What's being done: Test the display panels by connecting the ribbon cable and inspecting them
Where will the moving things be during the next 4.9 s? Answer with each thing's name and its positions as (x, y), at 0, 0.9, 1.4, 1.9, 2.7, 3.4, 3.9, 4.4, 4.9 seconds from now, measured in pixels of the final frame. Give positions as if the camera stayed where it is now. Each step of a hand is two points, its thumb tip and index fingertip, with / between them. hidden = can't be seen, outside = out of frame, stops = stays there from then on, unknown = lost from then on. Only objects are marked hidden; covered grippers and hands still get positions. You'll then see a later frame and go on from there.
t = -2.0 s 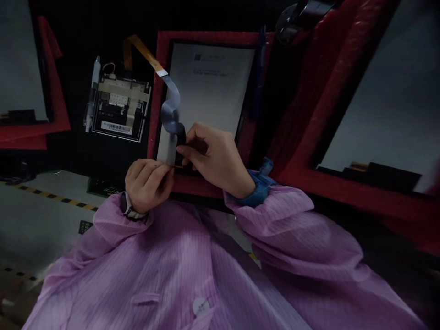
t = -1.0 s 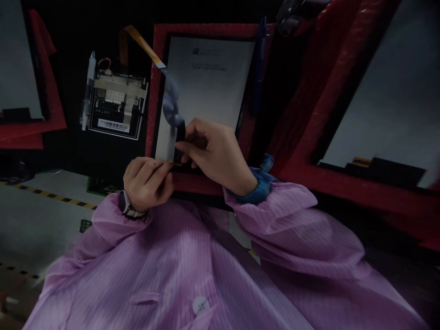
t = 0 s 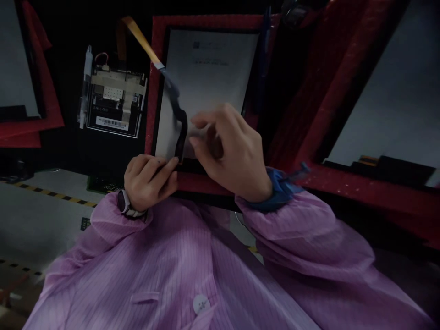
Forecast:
orange, grey and black ribbon cable: (173, 92) (183, 86) (184, 91) (184, 90) (183, 91) (171, 87) (167, 96) (162, 98) (156, 107)
left hand: (173, 171)/(178, 161) (174, 173)/(179, 161) (170, 170)/(175, 159) (171, 178)/(179, 162) (173, 178)/(182, 162) (172, 176)/(178, 162) (170, 178)/(177, 165) (166, 176)/(172, 163) (148, 130)/(155, 120)
right hand: (192, 142)/(185, 135) (197, 160)/(178, 158) (197, 162)/(178, 160) (195, 162)/(178, 160) (193, 161)/(181, 157) (210, 143)/(188, 145) (218, 129)/(202, 126) (217, 127)/(207, 118) (208, 134)/(205, 125)

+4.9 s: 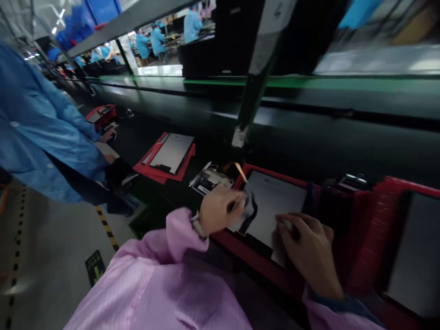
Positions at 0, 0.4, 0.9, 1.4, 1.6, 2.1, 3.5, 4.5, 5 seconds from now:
display panel: (269, 213) (269, 213) (269, 213) (269, 213) (269, 213) (269, 213) (267, 213) (253, 193) (235, 185)
orange, grey and black ribbon cable: (250, 194) (250, 194) (250, 194) (250, 194) (250, 194) (250, 194) (250, 194) (228, 177) hidden
black cable with plug: hidden hidden (200, 96) (165, 105) (197, 110) (230, 136) hidden hidden hidden
left hand: (246, 197)/(248, 195) (262, 153)/(257, 149) (206, 86)/(203, 88) (172, 103)/(164, 109) (206, 110)/(197, 114) (233, 140)/(236, 138) (232, 227)/(238, 219) (218, 225)/(230, 214) (224, 212)/(233, 207)
right hand: (280, 222)/(276, 217) (282, 223)/(277, 218) (281, 222)/(274, 217) (281, 222)/(275, 217) (282, 221)/(275, 216) (285, 219)/(276, 213) (280, 225)/(291, 215) (231, 223)/(253, 190) (234, 206)/(249, 172)

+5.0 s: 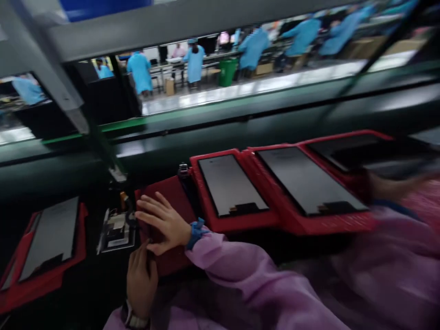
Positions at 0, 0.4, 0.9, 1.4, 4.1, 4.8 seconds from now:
display panel: (142, 225) (143, 218) (145, 220) (157, 209) (136, 203) (133, 215)
right hand: (143, 249)/(135, 213) (140, 246)/(131, 216) (143, 252)/(135, 220) (152, 256)/(144, 221) (131, 252)/(128, 217) (149, 220)/(147, 202)

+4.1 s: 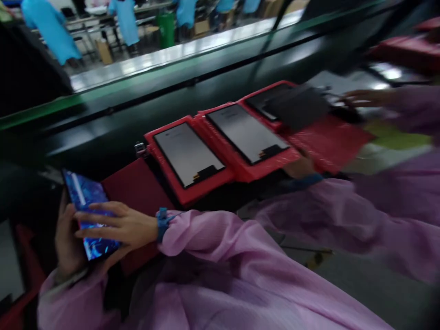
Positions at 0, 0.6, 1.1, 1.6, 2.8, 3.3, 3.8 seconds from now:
display panel: (91, 213) (87, 226) (78, 224) (88, 213) (91, 222) (96, 221) (101, 220)
right hand: (97, 272)/(81, 235) (109, 228)/(102, 207) (109, 228)/(105, 208) (109, 225)/(115, 177) outside (110, 284)/(109, 255) (124, 168)/(123, 155)

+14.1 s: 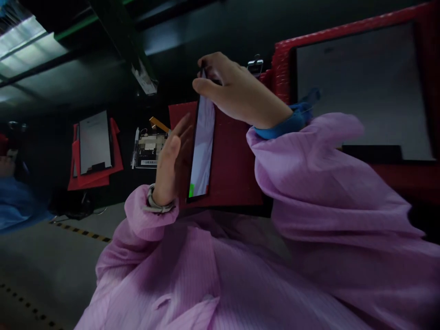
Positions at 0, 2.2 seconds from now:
orange, grey and black ribbon cable: (165, 130) (168, 149)
left hand: (177, 137)/(192, 128) (170, 169)/(169, 156)
right hand: (195, 82)/(194, 67) (230, 103)/(225, 93)

